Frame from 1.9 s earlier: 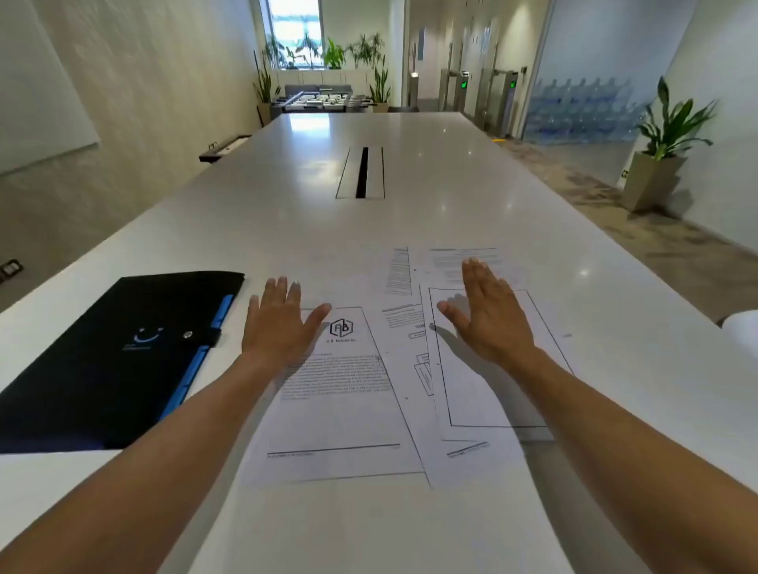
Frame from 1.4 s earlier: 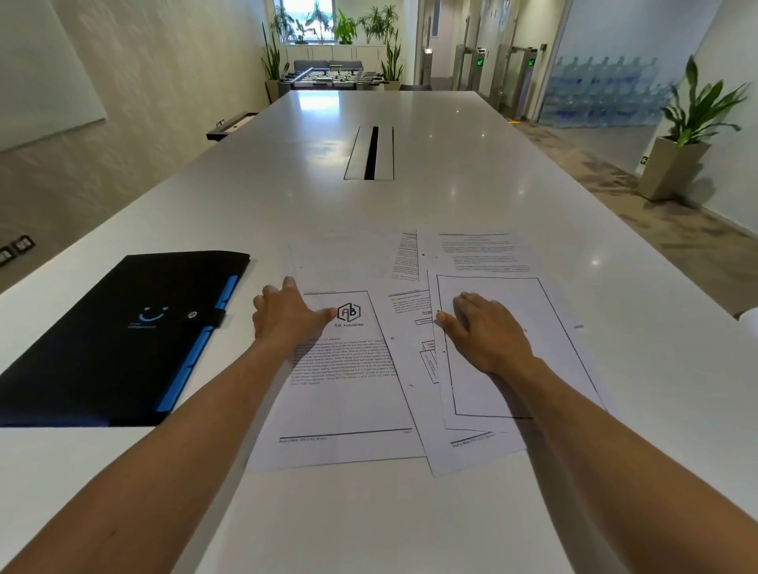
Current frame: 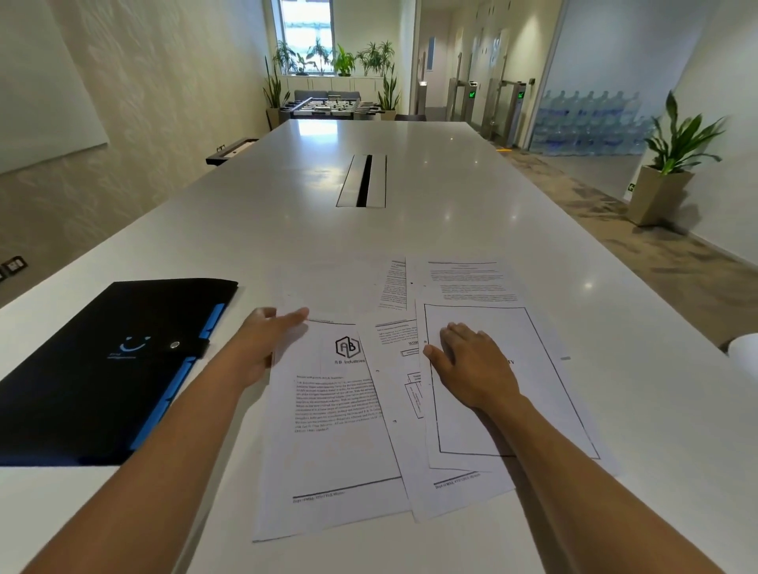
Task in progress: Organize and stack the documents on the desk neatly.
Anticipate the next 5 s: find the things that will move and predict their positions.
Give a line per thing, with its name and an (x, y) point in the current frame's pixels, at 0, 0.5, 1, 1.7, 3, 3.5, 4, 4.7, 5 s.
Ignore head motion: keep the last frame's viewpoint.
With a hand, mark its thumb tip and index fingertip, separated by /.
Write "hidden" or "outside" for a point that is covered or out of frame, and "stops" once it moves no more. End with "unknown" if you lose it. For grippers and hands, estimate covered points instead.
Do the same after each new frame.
stack of white documents with bibliography cover: (503, 381) (455, 389) (424, 392) (373, 374) (386, 281) (439, 289) (484, 326) (422, 328) (406, 326)
loose white printed sheets: (409, 285) (409, 285) (409, 285) (409, 285) (409, 285) (409, 285) (367, 301) (330, 302) (322, 301)
left hand: (310, 309)/(282, 313) (354, 342)/(333, 329) (341, 346)/(317, 328) (338, 335)/(315, 295) (347, 266)/(340, 251) (317, 290)/(293, 290) (335, 321)/(292, 294) (328, 314)/(287, 289) (321, 300)/(300, 303)
right hand: (430, 345)/(442, 332) (385, 353)/(400, 332) (439, 343)/(457, 319) (418, 342)/(452, 317) (437, 302)/(452, 269) (484, 312)/(486, 290) (544, 324)/(542, 312) (479, 327)/(476, 312) (458, 333)/(465, 310)

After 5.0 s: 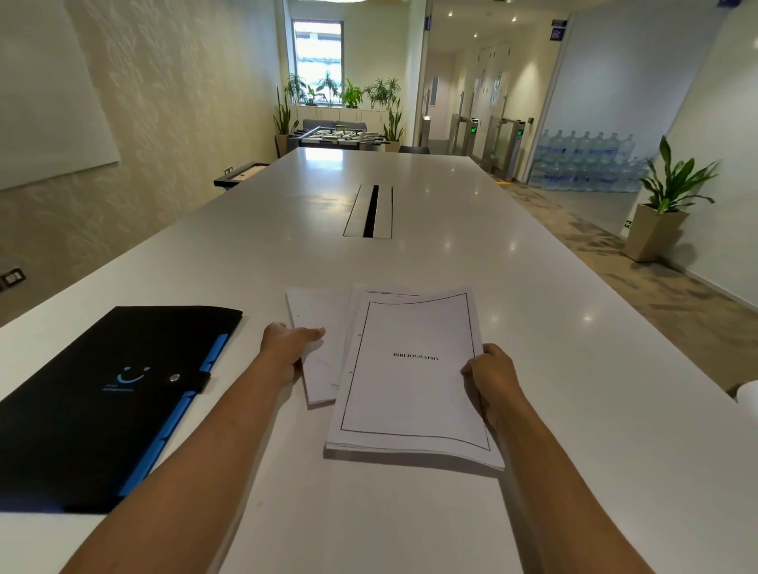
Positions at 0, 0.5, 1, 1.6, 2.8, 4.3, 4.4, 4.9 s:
stack of white documents with bibliography cover: (415, 366) (418, 369) (418, 372) (424, 361) (402, 354) (408, 297) (409, 288) (409, 298)
loose white printed sheets: (330, 337) (346, 327) (357, 316) (346, 324) (335, 280) hidden hidden hidden
left hand: (328, 335)/(306, 337) (346, 329)/(326, 322) (358, 333)/(321, 312) (361, 341)/(347, 323) (345, 350)/(332, 300) (378, 242)/(362, 215) (375, 229)/(359, 203) (373, 294)/(367, 281)
right hand: (468, 375)/(475, 350) (469, 380)/(476, 359) (470, 381)/(476, 362) (475, 379)/(487, 361) (459, 350)/(472, 344) (452, 277)/(462, 249) (456, 269)/(467, 241) (450, 326)/(468, 287)

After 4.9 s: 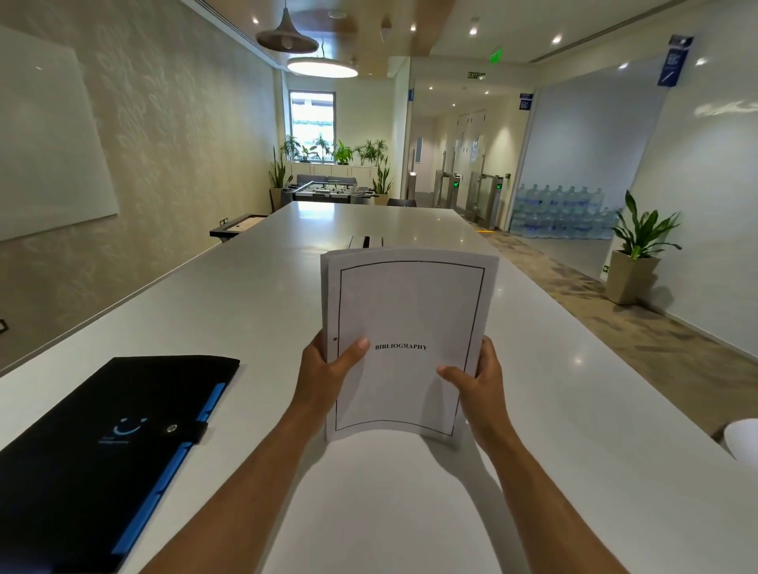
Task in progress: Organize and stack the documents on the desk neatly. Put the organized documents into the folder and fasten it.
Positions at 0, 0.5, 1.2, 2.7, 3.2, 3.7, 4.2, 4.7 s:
stack of white documents with bibliography cover: (402, 344) (401, 343) (404, 338) (397, 390) (402, 374) (400, 375) (399, 372) (392, 367)
left hand: (368, 342)/(362, 329) (365, 342)/(360, 336) (375, 386)/(365, 367) (341, 360)/(336, 342) (343, 358)/(295, 302) (338, 340)/(327, 308) (322, 359)/(295, 312) (317, 371)/(297, 341)
right hand: (439, 370)/(454, 333) (446, 371)/(449, 346) (437, 410)/(440, 380) (467, 393)/(472, 390) (467, 374)/(520, 318) (482, 352)/(490, 318) (485, 366)/(497, 334) (473, 384)/(478, 361)

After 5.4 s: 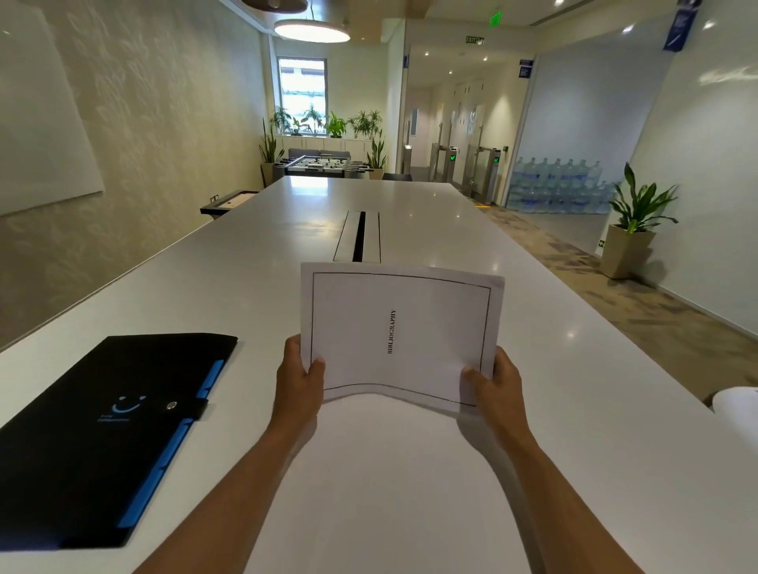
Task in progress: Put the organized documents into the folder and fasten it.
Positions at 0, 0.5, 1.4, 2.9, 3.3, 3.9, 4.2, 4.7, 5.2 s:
stack of white documents with bibliography cover: (396, 333) (411, 313) (406, 308) (386, 395) (379, 411) (375, 415) stops
black folder with blue dividers: (107, 427) (107, 427) (107, 427) (107, 427) (107, 427) (107, 427) (87, 431) (128, 427) (177, 423)
left hand: (320, 358)/(315, 337) (324, 313)/(330, 312) (353, 286)/(360, 267) (340, 374)/(322, 352) (333, 401)/(329, 358) (298, 382)/(297, 371) (185, 376)/(182, 362) (185, 410)/(182, 385) (227, 401)/(235, 393)
right hand: (467, 372)/(466, 349) (458, 381)/(466, 358) (453, 315)/(475, 283) (441, 398)/(435, 375) (427, 413)/(428, 397) (403, 393)/(427, 375) (322, 393)/(343, 368) (238, 407)/(243, 393) (235, 403)/(252, 400)

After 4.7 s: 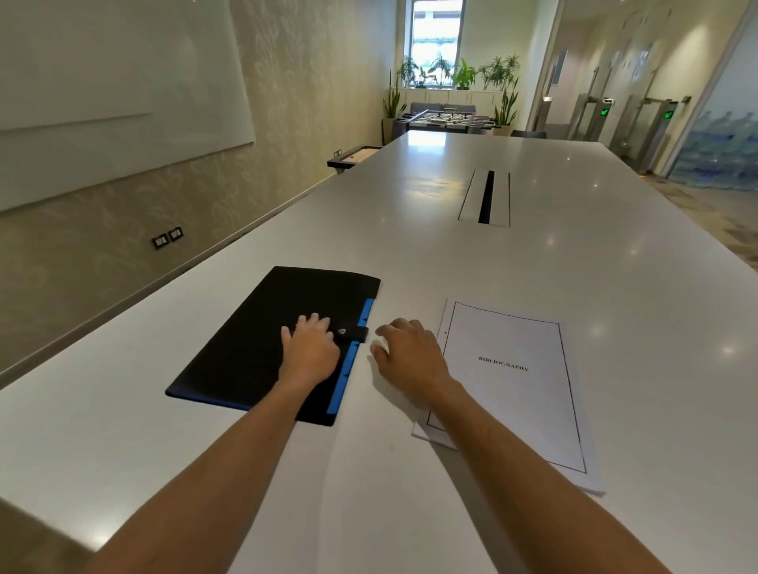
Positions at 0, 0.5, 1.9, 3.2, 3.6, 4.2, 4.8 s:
black folder with blue dividers: (288, 337) (326, 342) (330, 340) (376, 327) (354, 334) stops
left hand: (327, 334)/(325, 313) (362, 334)/(368, 329) (400, 339)/(400, 333) (370, 283)/(389, 235) (395, 308)/(391, 313) (446, 363)/(408, 326) (446, 363)/(410, 330)
right hand: (374, 342)/(377, 330) (369, 337)/(382, 338) (421, 331)/(421, 317) (440, 313)/(443, 300) (493, 326)/(512, 320) (552, 366)/(580, 366) (563, 367)/(574, 373)

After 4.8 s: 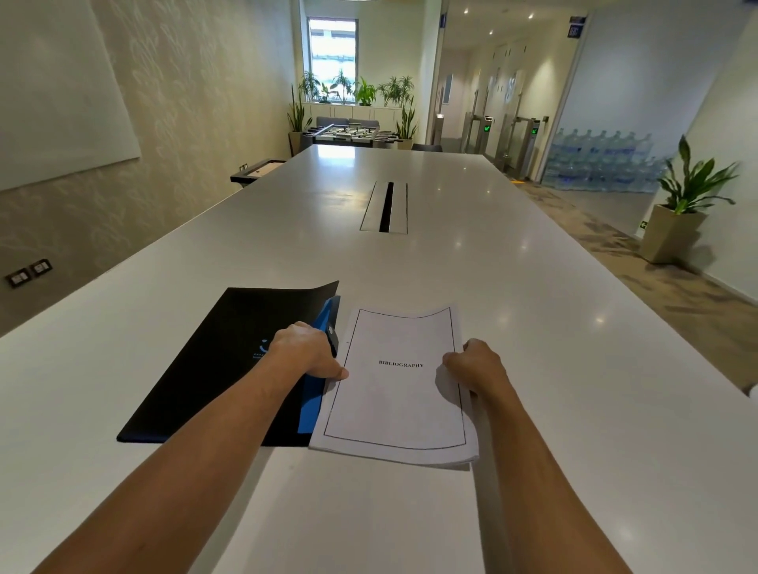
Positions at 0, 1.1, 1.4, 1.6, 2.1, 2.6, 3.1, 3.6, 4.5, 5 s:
stack of white documents with bibliography cover: (398, 375) (393, 340) (391, 344) (405, 338) (411, 341) (415, 352) (419, 429) hidden hidden hidden
black folder with blue dividers: (249, 359) (285, 360) (298, 369) (310, 367) (326, 365) (346, 370) (357, 375) stops
left hand: (347, 371)/(311, 344) (329, 326)/(329, 331) (355, 336)/(352, 343) (355, 330)/(356, 338) (372, 325)/(368, 336) (395, 331)/(388, 333) (412, 330)/(408, 330) (439, 364)/(435, 346) (405, 372)/(417, 362) (412, 377)/(417, 368)
right hand: (449, 358)/(459, 361) (435, 326)/(442, 306) (424, 331)/(423, 313) (441, 331)/(440, 317) (438, 340)/(432, 320) (408, 336)/(412, 317) (397, 355)/(400, 342) (440, 337)/(447, 336) (424, 376)/(417, 372) (421, 374)/(416, 369)

